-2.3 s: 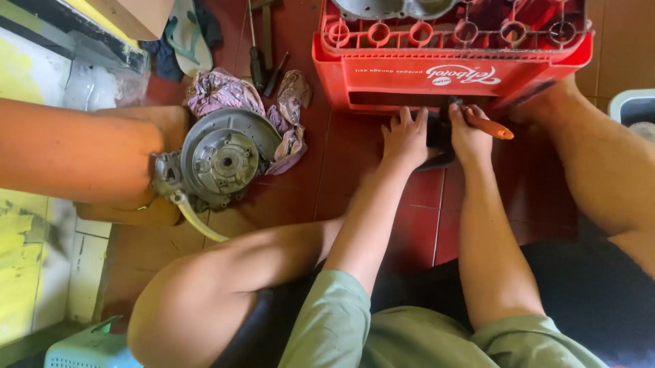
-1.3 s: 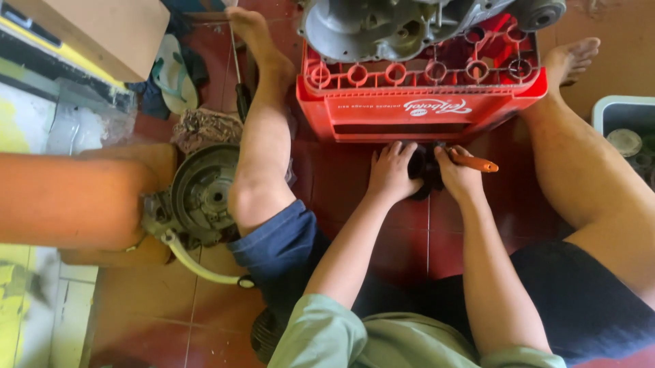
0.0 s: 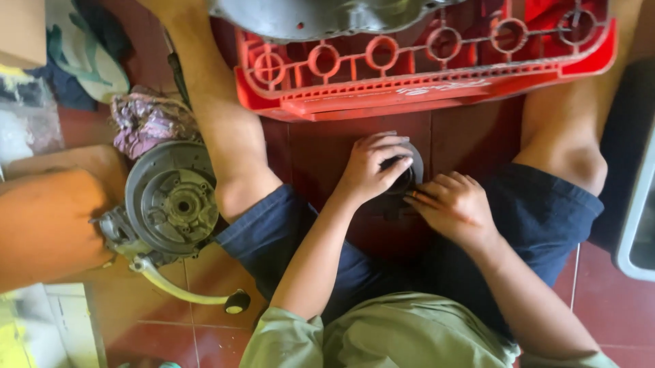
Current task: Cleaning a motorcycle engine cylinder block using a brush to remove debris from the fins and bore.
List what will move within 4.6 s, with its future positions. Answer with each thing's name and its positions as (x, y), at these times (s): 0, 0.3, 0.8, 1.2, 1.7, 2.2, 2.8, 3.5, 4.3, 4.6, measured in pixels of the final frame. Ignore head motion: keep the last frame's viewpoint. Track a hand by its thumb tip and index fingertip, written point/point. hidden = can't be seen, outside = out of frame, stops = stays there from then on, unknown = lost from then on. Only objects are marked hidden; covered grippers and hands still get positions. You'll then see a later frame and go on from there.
grey metal engine cylinder block: (397, 176) (399, 159) (417, 160) (411, 160) (415, 163) (411, 166) (413, 175) stops
orange-handled paintbrush: (438, 205) (452, 200) (449, 187) (467, 192) (486, 190) (488, 190) (446, 220) (446, 221) (466, 205) (462, 225)
left hand: (412, 160)/(413, 155) (410, 144)/(408, 140) (417, 142)/(416, 125) (417, 139)/(416, 134) (437, 182)/(441, 157) (443, 196)/(446, 174) (402, 196)/(424, 154) (400, 192)/(421, 154) (392, 191)/(416, 155) (393, 193)/(410, 154)
right hand: (408, 197)/(418, 189) (429, 180)/(437, 179) (430, 183)/(444, 176) (455, 181)/(451, 184) (474, 175)/(467, 188) (472, 173)/(464, 187) (427, 213)/(427, 208) (427, 221)/(423, 205) (448, 202)/(442, 200) (439, 224)/(435, 207)

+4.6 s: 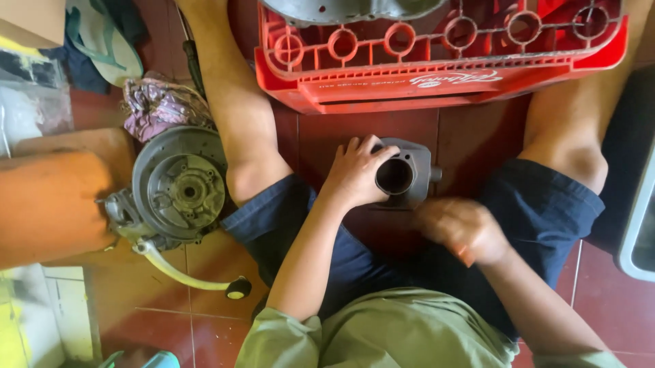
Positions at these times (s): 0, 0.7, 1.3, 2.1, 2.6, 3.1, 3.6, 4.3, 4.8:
orange-handled paintbrush: (450, 235) (447, 225) (439, 214) (444, 217) (415, 241) (444, 203) (426, 238) (422, 243) (445, 211)
left hand: (379, 194)/(394, 151) (384, 200)/(408, 154) (375, 192)/(406, 145) (390, 191)/(403, 133) (416, 150)/(405, 160) (414, 150)/(406, 148) (417, 158)/(406, 148) (421, 162)/(406, 150) (408, 148)/(398, 133)
right hand: (426, 234)/(421, 217) (422, 212)/(423, 208) (421, 215)/(420, 199) (432, 201)/(417, 191) (404, 235)/(386, 226) (423, 190)/(421, 180) (413, 232)/(399, 212) (404, 228)/(398, 215) (428, 201)/(424, 203)

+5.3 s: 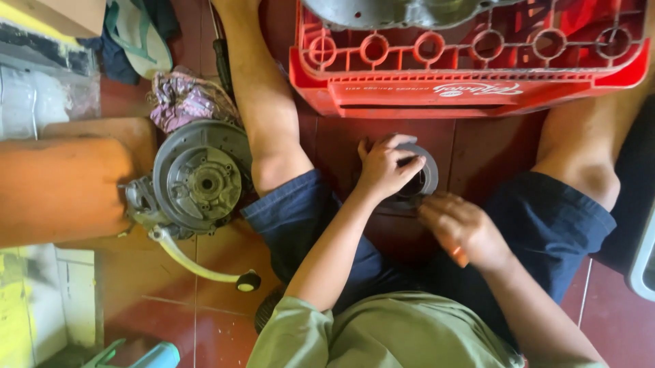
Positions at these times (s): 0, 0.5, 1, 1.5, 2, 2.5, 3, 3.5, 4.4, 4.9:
orange-handled paintbrush: (446, 235) (438, 235) (447, 239) (432, 245) (433, 241) (451, 233) (427, 248) (455, 227) (436, 237) (456, 209)
left hand: (423, 160)/(419, 156) (420, 164)/(414, 148) (424, 187)/(432, 158) (417, 164)/(412, 144) (408, 155)/(380, 133) (415, 153)/(383, 136) (415, 147)/(400, 133) (418, 159)/(402, 140) (417, 159)/(389, 145) (418, 159)/(410, 148)
right hand: (455, 269)/(422, 208) (421, 227)/(418, 207) (444, 260)/(421, 217) (421, 233)/(411, 216) (421, 228)/(405, 216) (435, 228)/(425, 201) (417, 238)/(410, 231) (441, 210)/(425, 202) (430, 245)/(415, 212) (443, 197)/(436, 190)

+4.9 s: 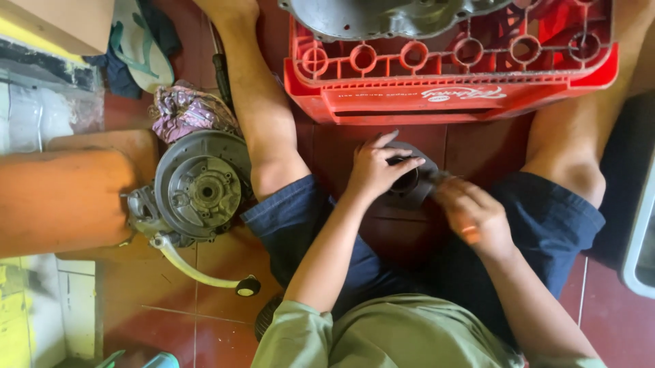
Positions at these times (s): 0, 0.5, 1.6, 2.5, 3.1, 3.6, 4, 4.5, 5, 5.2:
orange-handled paintbrush: (457, 210) (426, 243) (425, 242) (453, 220) (426, 247) (454, 222) (437, 242) (448, 236) (456, 217) (434, 240)
left hand: (420, 161)/(412, 151) (417, 157)/(411, 153) (423, 169)/(418, 162) (430, 177)/(408, 143) (431, 170)/(409, 140) (431, 185)/(413, 134) (429, 185)/(421, 152) (428, 159)/(405, 145) (420, 154)/(403, 132) (417, 152)/(380, 132)
right hand: (444, 199)/(438, 191) (420, 232)/(410, 225) (421, 234)/(408, 223) (434, 209)/(431, 200) (420, 243)/(407, 227) (435, 209)/(436, 208) (440, 205)/(434, 201) (434, 241)/(425, 219) (432, 201)/(432, 198) (421, 235)/(409, 219)

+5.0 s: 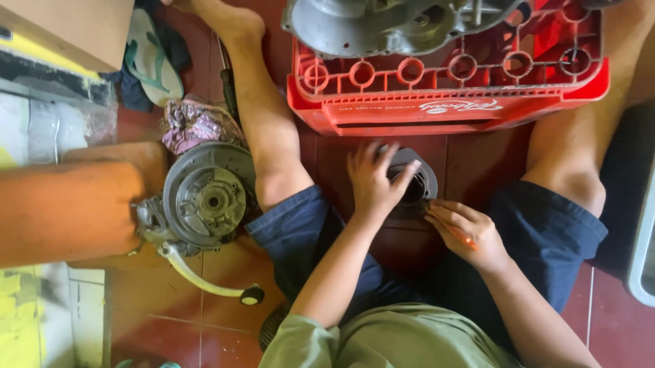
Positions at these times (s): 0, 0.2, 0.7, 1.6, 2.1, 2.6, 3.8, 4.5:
orange-handled paintbrush: (452, 227) (431, 250) (464, 218) (422, 254) (465, 211) (426, 254) (443, 235) (436, 247)
left hand: (417, 166)/(401, 145) (414, 164)/(379, 145) (405, 158)/(373, 146) (405, 159)/(385, 145) (414, 170)/(406, 158) (413, 175)/(410, 162) (393, 162)/(391, 155) (416, 180)/(412, 178)
right hand: (429, 212)/(429, 209) (419, 244)/(407, 229) (447, 205)/(445, 198) (415, 248)/(403, 236) (445, 199)/(452, 191) (418, 247)/(405, 236) (420, 232)/(423, 225) (420, 241)/(415, 234)

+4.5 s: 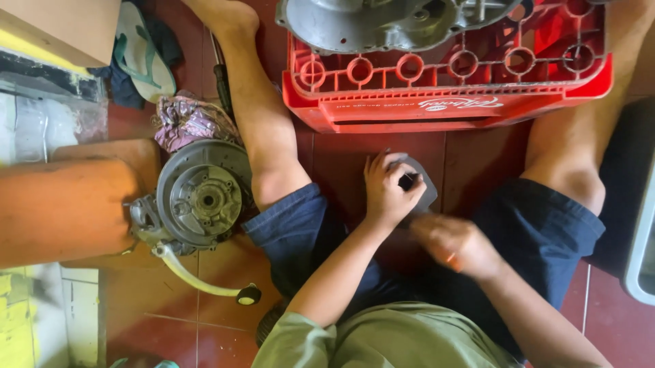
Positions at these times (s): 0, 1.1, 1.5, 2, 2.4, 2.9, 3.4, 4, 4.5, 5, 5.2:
orange-handled paintbrush: (439, 246) (455, 232) (468, 209) (448, 229) (435, 248) (457, 218) (447, 234) (460, 221) (441, 252) (440, 249) (456, 230)
left hand: (419, 177)/(415, 175) (425, 166)/(405, 144) (433, 170)/(417, 156) (433, 173)/(413, 154) (424, 185)/(415, 171) (424, 178)/(415, 171) (426, 176)/(417, 155) (432, 194)/(432, 168) (428, 177)/(425, 174) (422, 177)/(416, 177) (430, 186)/(425, 177)
right hand: (423, 240)/(417, 232) (444, 230)/(429, 230) (445, 198)/(441, 194) (427, 227)/(427, 223) (424, 243)/(412, 228) (436, 210)/(433, 207) (431, 239)/(427, 231) (435, 215)/(436, 209) (417, 232)/(419, 230) (425, 238)/(420, 228) (443, 221)/(433, 209)

